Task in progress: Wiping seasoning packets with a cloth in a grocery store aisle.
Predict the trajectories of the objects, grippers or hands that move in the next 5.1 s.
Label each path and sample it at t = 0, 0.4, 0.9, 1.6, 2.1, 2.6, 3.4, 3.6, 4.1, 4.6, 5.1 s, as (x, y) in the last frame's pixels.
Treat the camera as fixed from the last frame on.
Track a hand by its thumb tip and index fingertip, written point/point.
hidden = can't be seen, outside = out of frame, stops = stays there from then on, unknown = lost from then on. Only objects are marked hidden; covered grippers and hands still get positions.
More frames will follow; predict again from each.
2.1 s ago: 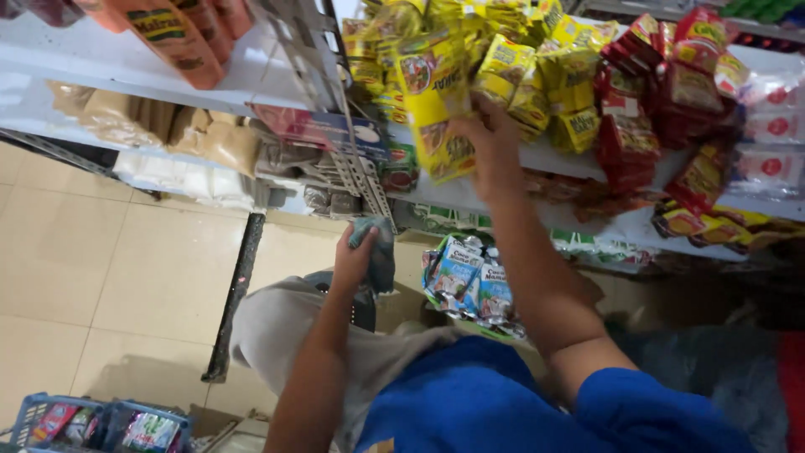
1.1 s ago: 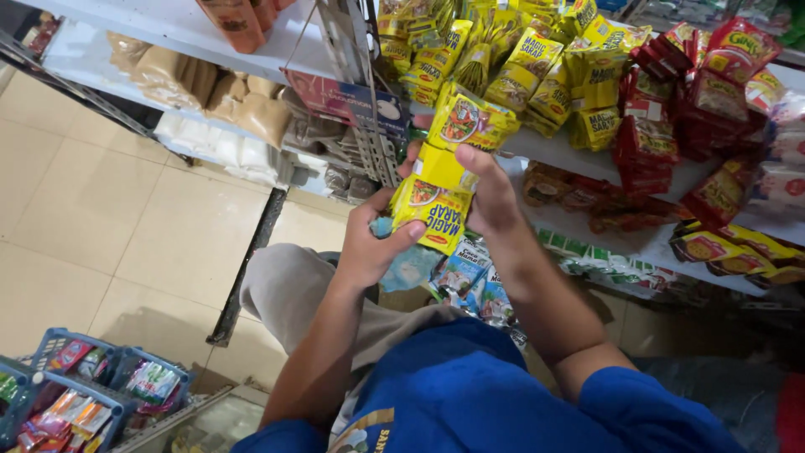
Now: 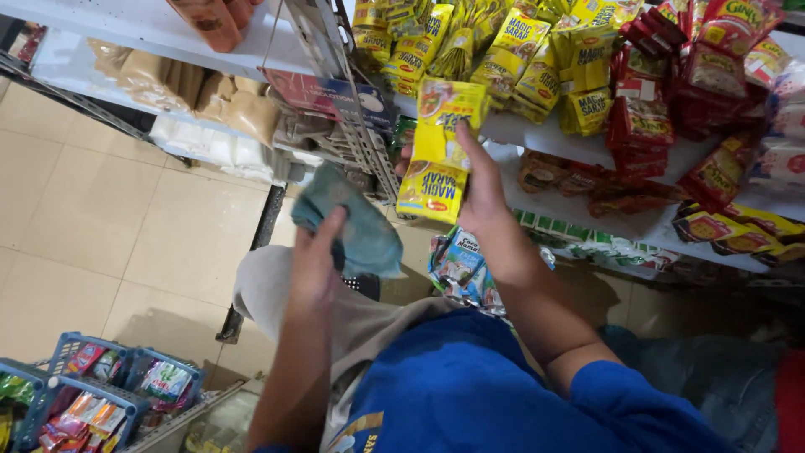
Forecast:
blue-green cloth: (352, 224) (435, 229) (456, 252) (463, 231) (448, 251) (422, 211) (430, 183) (404, 156) (420, 175) (408, 160) (427, 216)
bundle of yellow seasoning packets: (441, 148) (442, 148) (476, 145) (455, 139) (464, 134) (445, 144) (431, 140) (430, 146) (428, 125) (426, 117) (439, 138)
left hand: (337, 215)/(322, 201) (437, 245)/(439, 201) (455, 258)/(476, 229) (454, 239)/(470, 198) (421, 286)/(453, 225) (418, 223)/(423, 176) (416, 178)/(437, 163) (386, 148)/(397, 127) (410, 184)/(430, 168) (396, 156)/(399, 146) (404, 223)/(428, 194)
right hand: (466, 124)/(423, 132) (462, 137)/(418, 139) (507, 120)/(451, 134) (467, 133)/(432, 141) (497, 99)/(448, 115) (463, 116)/(437, 118) (450, 115)/(413, 140) (435, 124)/(407, 147) (451, 93)/(407, 123) (437, 102)/(410, 116) (469, 115)/(419, 139)

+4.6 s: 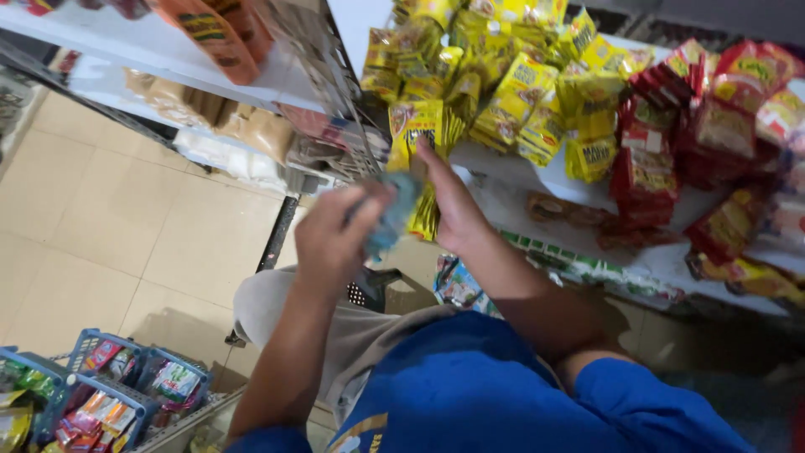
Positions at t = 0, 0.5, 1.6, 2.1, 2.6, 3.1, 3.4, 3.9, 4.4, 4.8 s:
blue-green cloth: (391, 214) (405, 273) (373, 283) (345, 261) (411, 295) (409, 273) (411, 264) (456, 279) (467, 273) (443, 280)
bundle of yellow seasoning packets: (419, 161) (431, 182) (418, 235) (439, 217) (431, 203) (406, 195) (435, 201) (452, 186) (457, 180) (454, 177)
left hand: (379, 212)/(383, 199) (382, 281)/(409, 249) (361, 310)/(369, 253) (337, 267)/(341, 234) (393, 331)/(410, 270) (398, 270)/(402, 262) (402, 258)/(406, 249) (436, 282)/(461, 252) (456, 282)/(472, 248) (429, 306)/(443, 259)
right hand: (428, 149)/(404, 158) (460, 163)/(412, 180) (429, 208)/(387, 220) (471, 192)/(421, 194) (471, 178)/(407, 189) (430, 180)/(401, 184) (476, 165)/(409, 178) (494, 168)/(424, 176) (510, 165)/(450, 175) (518, 150)/(449, 144)

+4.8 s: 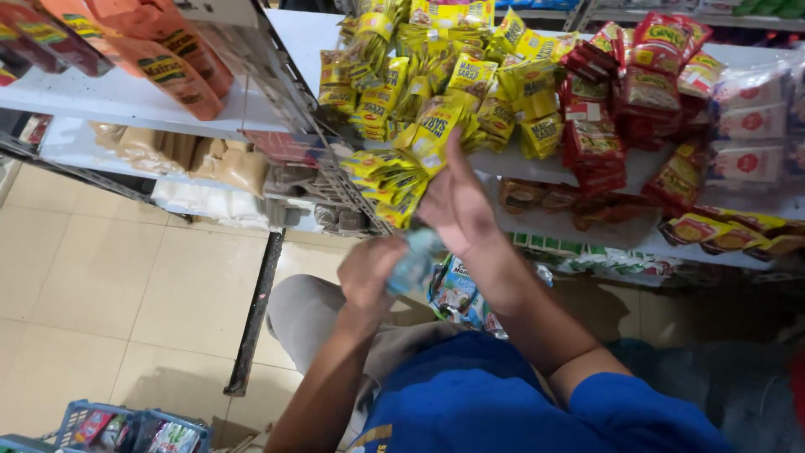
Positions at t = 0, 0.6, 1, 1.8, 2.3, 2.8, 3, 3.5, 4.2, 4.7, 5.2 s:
blue-green cloth: (414, 262) (386, 232) (291, 212) (391, 197) (394, 206) (382, 272) (392, 265) (326, 187) (346, 221) (370, 225) (370, 237)
bundle of yellow seasoning packets: (409, 164) (404, 165) (442, 173) (424, 224) (429, 228) (426, 190) (424, 188) (428, 214) (425, 219) (430, 220) (423, 216)
left hand: (403, 288)/(411, 243) (381, 230)/(365, 219) (286, 208)/(259, 197) (382, 203)/(401, 169) (393, 213)/(406, 182) (401, 252)/(373, 226) (410, 248)/(365, 224) (346, 176)/(326, 138) (324, 239)/(375, 183) (359, 226)/(391, 195) (355, 243)/(389, 209)
right hand: (460, 127)/(401, 136) (435, 147)/(403, 149) (489, 134)/(430, 149) (420, 218)/(399, 211) (433, 221)/(415, 214) (438, 171)/(406, 154) (427, 180)/(395, 168) (424, 237)/(405, 207) (416, 253)/(397, 219) (420, 258)/(398, 219) (426, 256)/(398, 214)

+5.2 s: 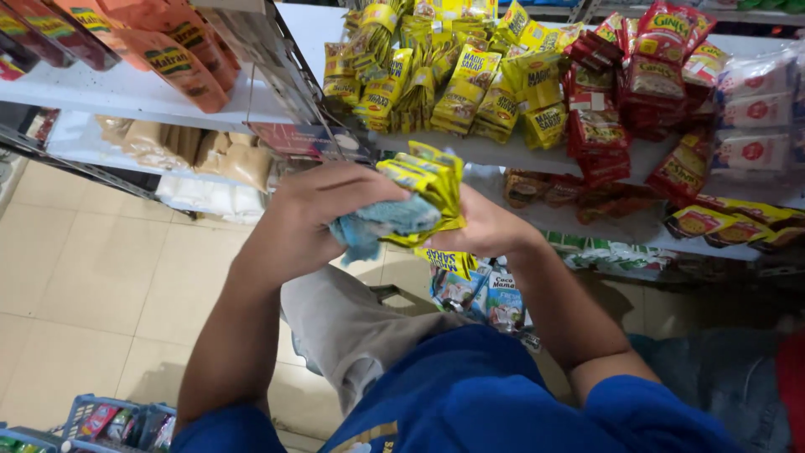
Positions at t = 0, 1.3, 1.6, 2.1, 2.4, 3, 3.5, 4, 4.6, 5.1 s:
blue-green cloth: (381, 224) (388, 235) (397, 222) (379, 208) (404, 224) (423, 244) (384, 238) (390, 229) (389, 224) (387, 221)
bundle of yellow seasoning packets: (431, 205) (440, 182) (437, 193) (441, 217) (441, 245) (434, 248) (430, 246) (431, 257) stops
left hand: (365, 230)/(400, 196) (348, 270)/(403, 206) (377, 229)/(409, 196) (377, 213)/(394, 174) (387, 231)/(418, 192) (379, 250)/(438, 219) (362, 225)/(405, 221) (339, 241)/(403, 206) (346, 236)/(407, 202) (358, 228)/(402, 207)
right hand: (434, 246)/(405, 203) (437, 234)/(414, 186) (433, 233)/(416, 202) (447, 257)/(417, 219) (449, 272)/(422, 233) (448, 270)/(430, 246) (443, 278)/(421, 256) (449, 284)/(406, 225) (467, 271)/(422, 211) (463, 281)/(462, 263)

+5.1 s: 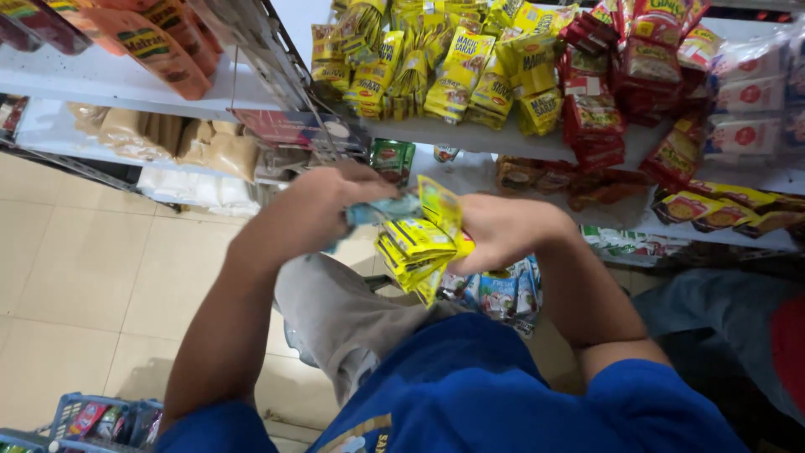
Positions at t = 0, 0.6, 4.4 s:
blue-green cloth: (380, 211) (405, 229) (325, 224)
bundle of yellow seasoning packets: (426, 243) (450, 228) hidden
left hand: (350, 219)/(394, 197) (357, 243)/(413, 221) (308, 221)/(303, 213)
right hand: (457, 270)/(457, 252) (478, 246)/(457, 182) outside

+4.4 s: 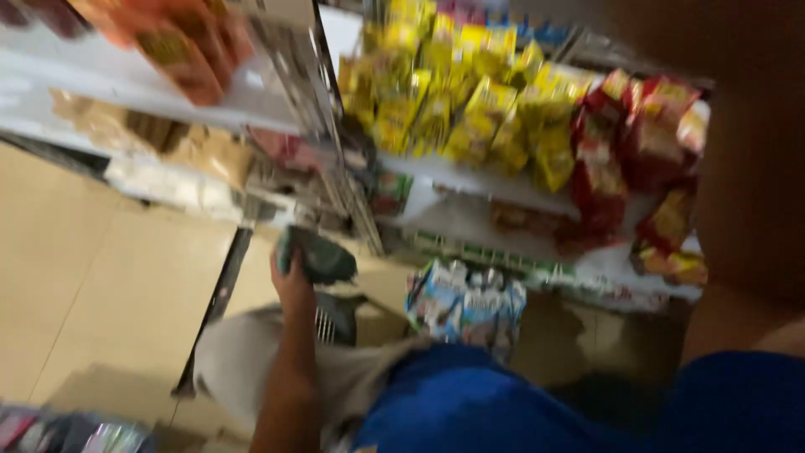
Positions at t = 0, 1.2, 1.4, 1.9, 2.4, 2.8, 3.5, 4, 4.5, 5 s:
blue-green cloth: (317, 255) (317, 263) (322, 261) (351, 268) (420, 296) (445, 308) (437, 328) (417, 306) (409, 281) (444, 297)
bundle of yellow seasoning packets: (405, 28) (365, 57) (380, 62) (454, 201) (439, 241) (443, 237) (469, 234) (456, 231) (451, 244) (436, 234)
left hand: (300, 252)/(294, 240) (302, 254)/(303, 252) (303, 252)/(304, 248) (334, 244)/(342, 247) (395, 325)/(419, 281) (422, 312)/(457, 288) (423, 354)/(448, 305) (413, 308)/(427, 277) (398, 282)/(413, 262) (421, 304)/(445, 274)
right hand: (526, 43)/(518, 52) (392, 62)/(391, 45) (420, 76)/(412, 59) (485, 189)/(440, 176) (467, 237)/(452, 212) (479, 229)/(461, 216) (491, 224)/(471, 206) (480, 227)/(450, 206) (462, 230)/(457, 227) (450, 238)/(443, 227)

